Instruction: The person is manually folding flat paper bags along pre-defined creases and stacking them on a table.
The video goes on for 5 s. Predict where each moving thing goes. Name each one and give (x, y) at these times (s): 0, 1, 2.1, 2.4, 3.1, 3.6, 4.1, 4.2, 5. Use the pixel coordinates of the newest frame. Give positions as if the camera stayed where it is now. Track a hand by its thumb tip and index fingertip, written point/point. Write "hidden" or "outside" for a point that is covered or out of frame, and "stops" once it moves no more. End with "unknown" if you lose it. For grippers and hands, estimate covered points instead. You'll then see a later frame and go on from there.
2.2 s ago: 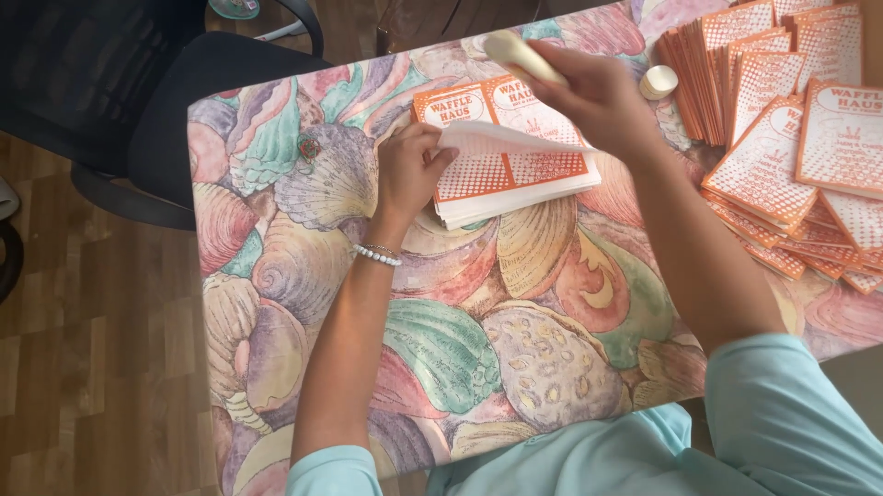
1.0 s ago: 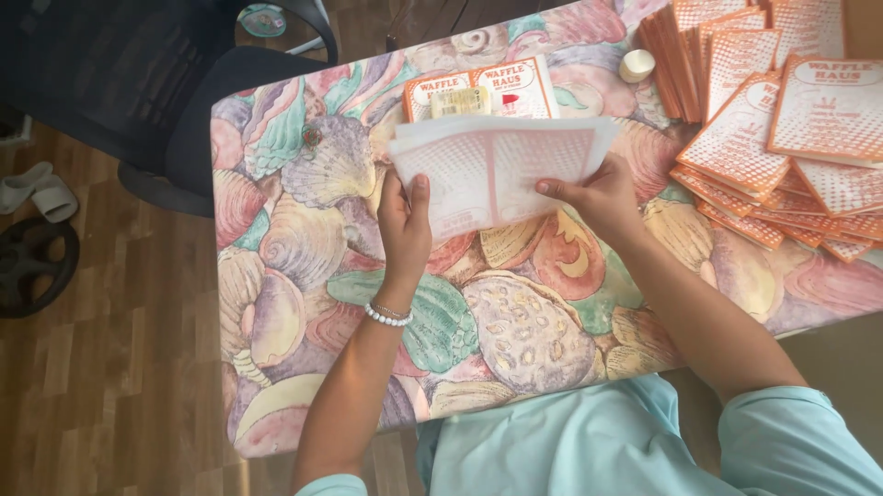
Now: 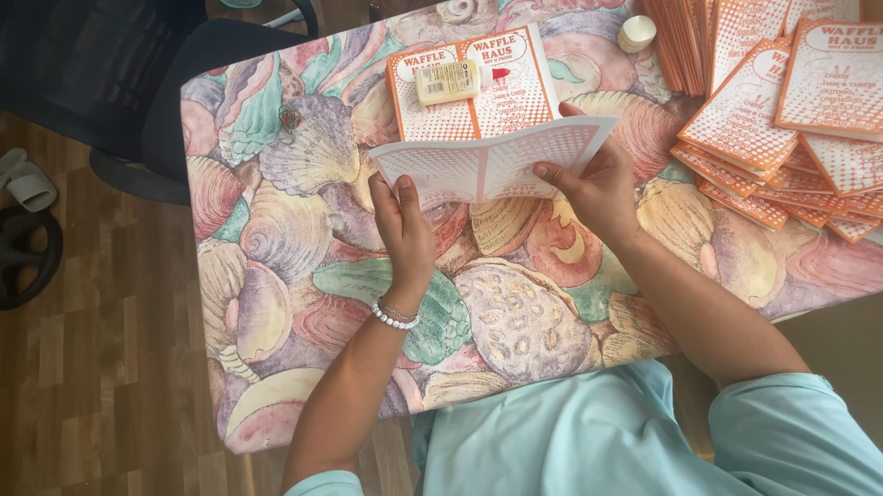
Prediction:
orange-printed Waffle Haus paper bag sheet: (487, 165) (492, 156) (474, 185) (538, 283) (538, 274) (532, 264) (492, 189) (493, 185) (501, 185)
left hand: (402, 187)/(413, 182) (404, 184)/(416, 184) (408, 199)/(413, 198) (423, 251)/(413, 227) (453, 225)/(457, 220) (465, 222)/(449, 196) (421, 209)/(426, 191) (418, 206)/(427, 194) (409, 211)/(420, 209)
right hand: (532, 171)/(553, 128) (534, 168)/(553, 147) (456, 148)/(496, 153) (507, 222)/(499, 216) (505, 216)/(494, 207) (510, 207)/(511, 200) (559, 207)/(606, 92) (548, 201)/(570, 135) (552, 197)/(563, 178)

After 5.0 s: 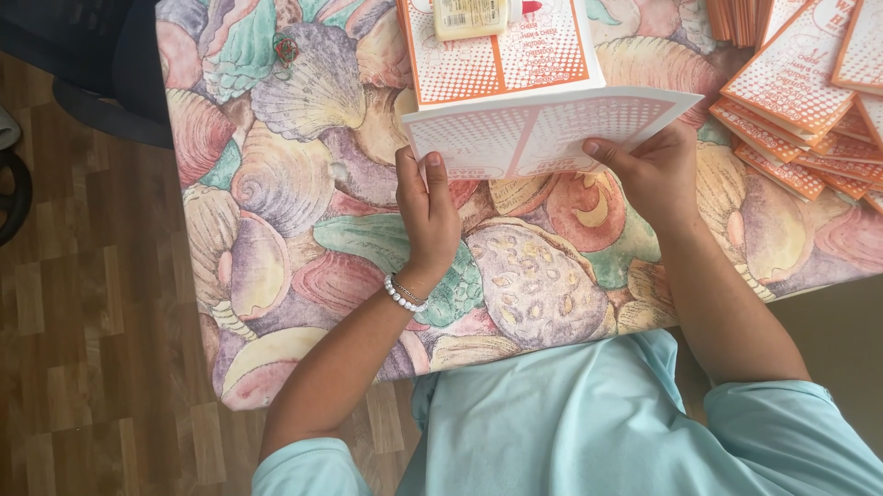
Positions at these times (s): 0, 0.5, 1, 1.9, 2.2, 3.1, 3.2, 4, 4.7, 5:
orange-printed Waffle Haus paper bag sheet: (533, 134) (530, 129) (511, 137) (521, 231) stops
left hand: (431, 157)/(442, 156) (431, 156)/(441, 162) (429, 159)/(442, 161) (439, 181)/(443, 161) (440, 173)/(451, 160) (440, 172)/(447, 164) (441, 172)/(448, 164) (441, 170)/(443, 168) (451, 176)/(445, 184) (449, 174)/(442, 188)
right hand: (584, 151)/(599, 129) (603, 128)/(664, 58) (491, 81)/(499, 72) (489, 164)/(485, 163) (489, 163)/(483, 162) (489, 162)/(484, 157) (490, 161)/(485, 157) (512, 158)/(501, 163) (528, 176)/(496, 170) (528, 173)/(482, 163)

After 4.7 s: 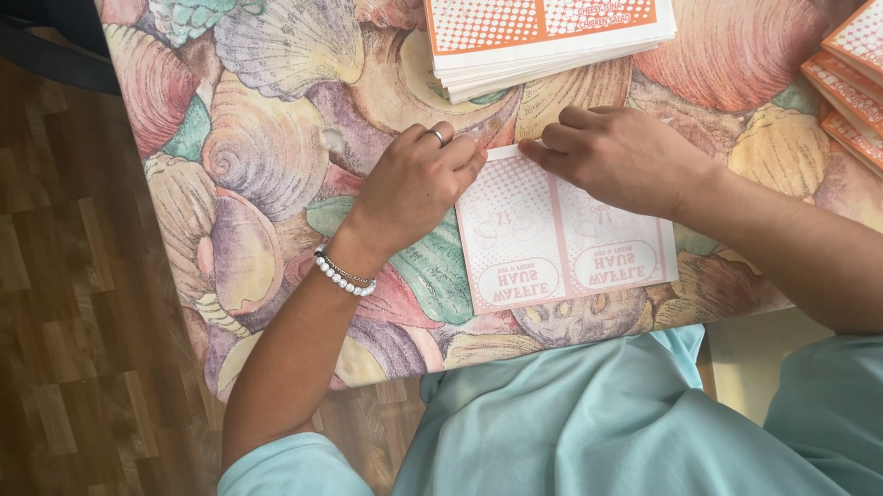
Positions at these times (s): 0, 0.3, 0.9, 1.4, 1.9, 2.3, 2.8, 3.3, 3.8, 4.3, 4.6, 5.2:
left hand: (476, 156)/(468, 165) (474, 153)/(464, 169) (460, 154)/(462, 177) (479, 155)/(468, 166) (489, 185)/(500, 147) (498, 203)/(506, 154) (499, 200)/(517, 146) (505, 192)/(516, 145) (507, 191)/(533, 143) (507, 186)/(552, 137) (510, 180)/(555, 136) (516, 184)/(566, 135)
right hand: (568, 153)/(528, 145) (570, 151)/(513, 137) (566, 154)/(513, 142) (562, 154)/(506, 146) (560, 157)/(521, 149) (559, 158)/(545, 149) (574, 152)/(543, 147) (573, 154)/(546, 143) (635, 147)/(601, 136) (632, 148)/(597, 136) (632, 149)/(587, 136) (636, 142)/(621, 133)

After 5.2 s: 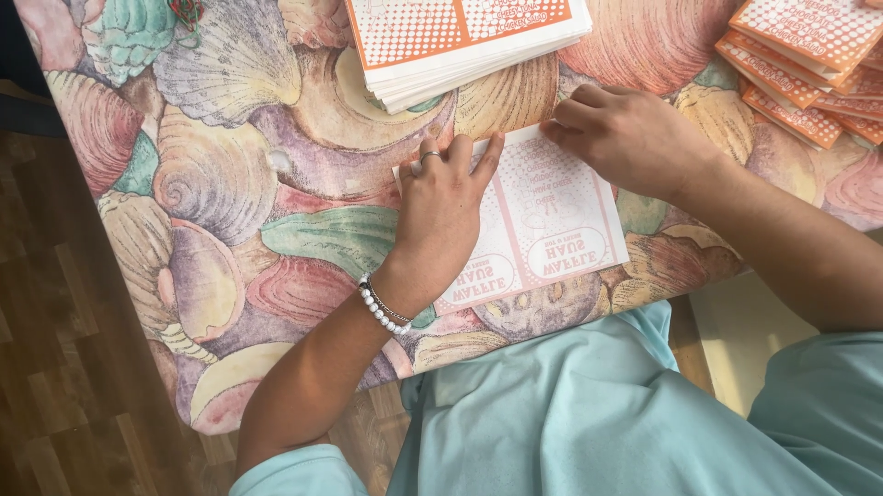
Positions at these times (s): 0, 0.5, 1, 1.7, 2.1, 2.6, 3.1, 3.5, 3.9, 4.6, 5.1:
left hand: (456, 187)/(495, 135) (457, 186)/(494, 138) (482, 175)/(493, 139) (486, 178)/(511, 128) (482, 171)/(515, 131) (483, 172)/(521, 130) (472, 180)/(501, 143) (417, 193)/(441, 157) (410, 196)/(436, 160) (428, 189)/(442, 162) (513, 180)/(509, 142)
right hand: (564, 135)/(549, 128) (574, 133)/(555, 129) (582, 127)/(582, 131) (592, 128)/(557, 124) (590, 125)/(561, 122) (601, 123)/(573, 121) (560, 139)/(556, 143) (527, 153)/(527, 157) (555, 140)/(551, 145) (575, 132)/(571, 134) (623, 89)/(600, 88)

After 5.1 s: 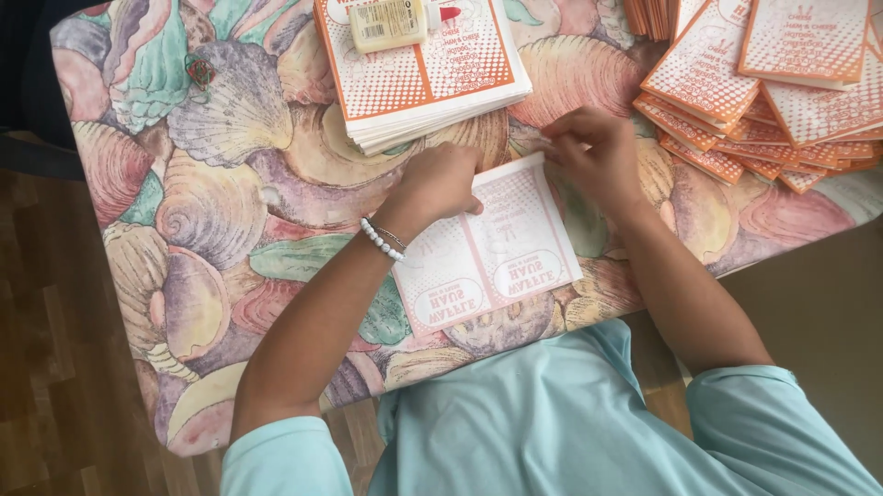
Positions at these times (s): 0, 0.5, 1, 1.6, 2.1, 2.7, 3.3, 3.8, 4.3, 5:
orange-printed Waffle Haus paper bag sheet: (476, 248) (494, 145) (482, 164) (487, 249) (469, 247) stops
left hand: (478, 211)/(473, 180) (438, 174)/(437, 162) (436, 188)/(434, 191) (360, 223)/(364, 204) (405, 231)/(390, 192) (408, 228)/(389, 189) (406, 228)/(389, 186) (405, 229)/(388, 177) (406, 228)/(389, 181) (411, 227)/(393, 191)
right hand: (562, 137)/(543, 136) (622, 82)/(589, 104) (406, 165)/(403, 110) (388, 159)/(390, 158) (396, 176)/(393, 168) (400, 176)/(398, 169) (422, 186)/(426, 187) (419, 188)/(433, 193) (413, 187)/(421, 188) (409, 171)/(398, 172)

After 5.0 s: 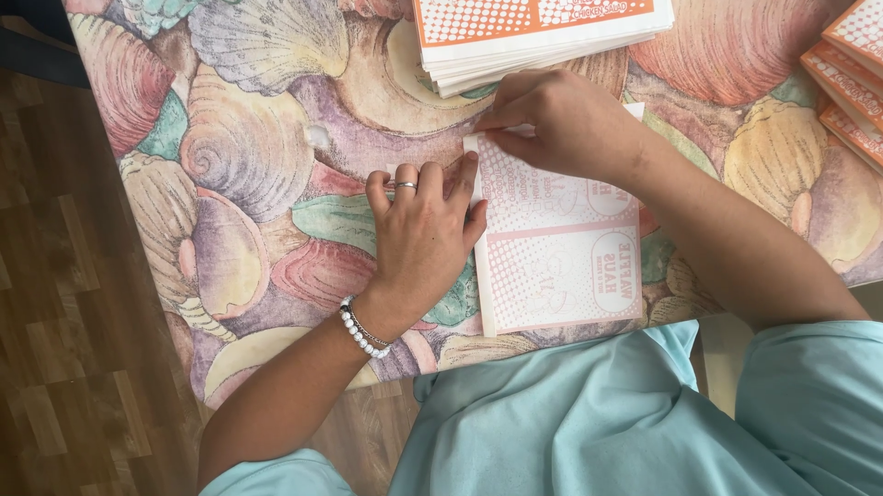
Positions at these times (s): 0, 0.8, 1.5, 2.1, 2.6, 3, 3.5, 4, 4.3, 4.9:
left hand: (485, 201)/(469, 155) (479, 200)/(467, 140) (482, 198)/(464, 142) (482, 188)/(509, 127) (490, 186)/(513, 128) (495, 195)/(515, 131) (495, 196)/(524, 125) (499, 180)/(528, 131) (508, 178)/(529, 133) (515, 181)/(538, 128)
right hand: (491, 130)/(477, 130) (511, 144)/(507, 148) (529, 147)/(491, 138) (529, 149)/(529, 155) (635, 109)/(611, 124) (630, 138)/(579, 128) (625, 139)/(562, 129) (620, 141)/(561, 131) (621, 138)/(597, 131) (640, 137)/(608, 134)

